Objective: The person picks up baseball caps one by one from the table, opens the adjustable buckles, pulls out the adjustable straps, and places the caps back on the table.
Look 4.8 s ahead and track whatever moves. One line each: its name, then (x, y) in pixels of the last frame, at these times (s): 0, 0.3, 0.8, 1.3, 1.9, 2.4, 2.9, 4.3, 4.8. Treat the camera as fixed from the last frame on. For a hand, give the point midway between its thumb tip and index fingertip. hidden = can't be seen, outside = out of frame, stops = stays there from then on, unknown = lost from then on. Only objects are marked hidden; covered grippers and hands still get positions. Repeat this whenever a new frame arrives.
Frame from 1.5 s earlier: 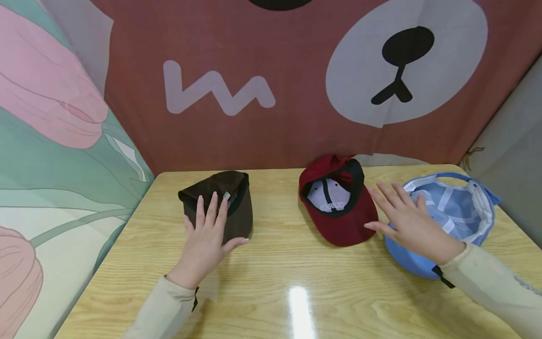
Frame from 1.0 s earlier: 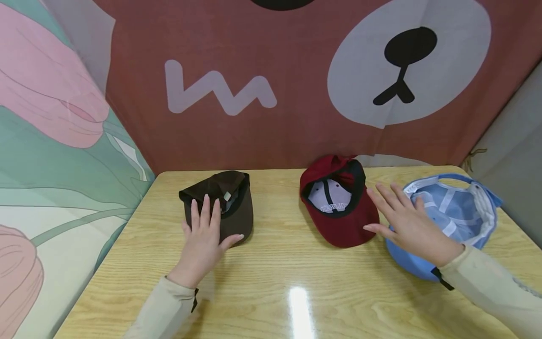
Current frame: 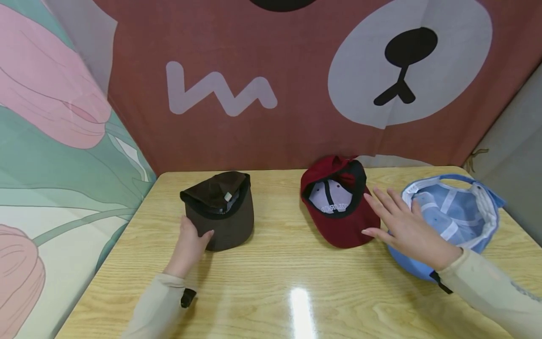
dark brown baseball cap: (220, 208) (221, 209) (227, 208) (232, 208) (238, 209) (245, 208) (253, 207) (268, 205) (275, 203)
left hand: (196, 223) (195, 224) (212, 226) (217, 227) (220, 231) (229, 231) (236, 233) (249, 235) (255, 235)

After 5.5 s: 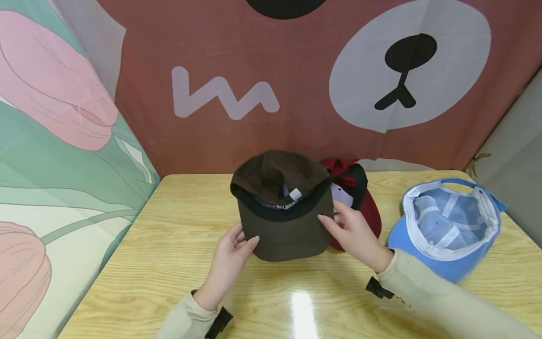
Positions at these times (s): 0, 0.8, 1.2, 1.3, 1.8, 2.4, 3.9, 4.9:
dark brown baseball cap: (282, 203) (289, 206) (288, 206) (287, 206) (283, 208) (283, 208) (275, 217) (289, 220)
left hand: (259, 230) (279, 215) (286, 210) (287, 210) (291, 209) (285, 204) (266, 159) (279, 164)
right hand: (320, 215) (328, 218) (326, 220) (325, 221) (323, 223) (327, 223) (310, 204) (299, 167)

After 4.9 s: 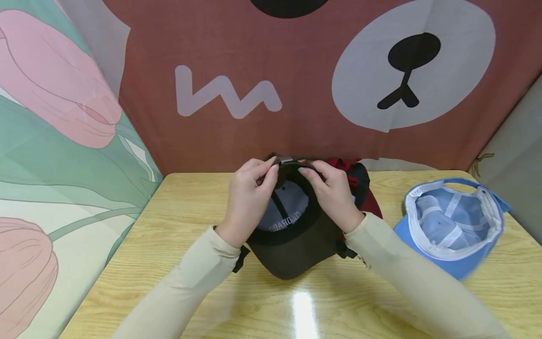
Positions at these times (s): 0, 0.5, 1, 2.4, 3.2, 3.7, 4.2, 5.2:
dark brown baseball cap: (291, 218) (303, 217) (310, 220) (310, 233) (309, 231) (302, 234) (291, 226) (294, 227)
left hand: (281, 163) (296, 180) (299, 180) (294, 190) (288, 182) (288, 178) (284, 172) (282, 174)
right hand: (301, 166) (307, 162) (311, 168) (308, 177) (305, 179) (303, 179) (298, 178) (303, 177)

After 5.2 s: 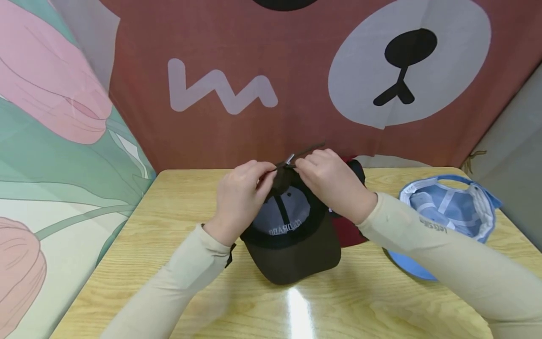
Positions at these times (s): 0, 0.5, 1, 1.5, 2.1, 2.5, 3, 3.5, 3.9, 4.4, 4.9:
dark brown baseball cap: (290, 225) (294, 226) (296, 226) (297, 226) (299, 226) (300, 224) (299, 223) (300, 223) stops
right hand: (299, 174) (304, 174) (306, 173) (309, 173) (313, 172) (314, 170) (314, 170) (315, 170) stops

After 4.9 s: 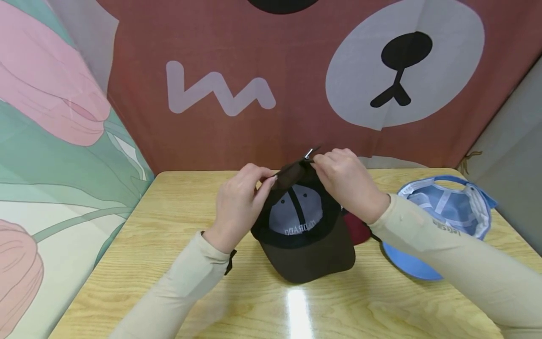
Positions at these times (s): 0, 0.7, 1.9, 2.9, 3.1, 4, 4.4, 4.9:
dark brown baseball cap: (302, 221) (301, 220) (304, 222) (304, 218) (305, 212) (298, 198) (291, 200) (290, 195)
left hand: (277, 178) (276, 176) (277, 177) (274, 185) (280, 193) (260, 187) (250, 172) (247, 171)
right hand: (316, 169) (317, 168) (318, 168) (321, 159) (321, 157) (322, 153) (316, 164) (315, 176)

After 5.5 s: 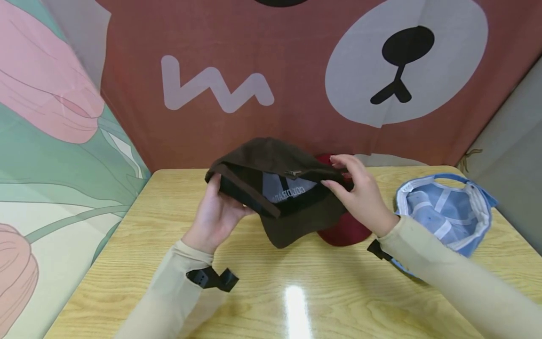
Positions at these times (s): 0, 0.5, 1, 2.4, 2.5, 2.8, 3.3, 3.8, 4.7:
dark brown baseball cap: (280, 188) (275, 187) (273, 178) (278, 177) (279, 177) (282, 180) (283, 175) (275, 181) (249, 199)
left hand: (231, 166) (225, 165) (218, 160) (221, 165) (225, 166) (239, 177) (226, 181) (221, 176) (219, 175)
right hand: (329, 173) (330, 183) (327, 198) (329, 204) (330, 201) (332, 197) (336, 192) (323, 184) (255, 221)

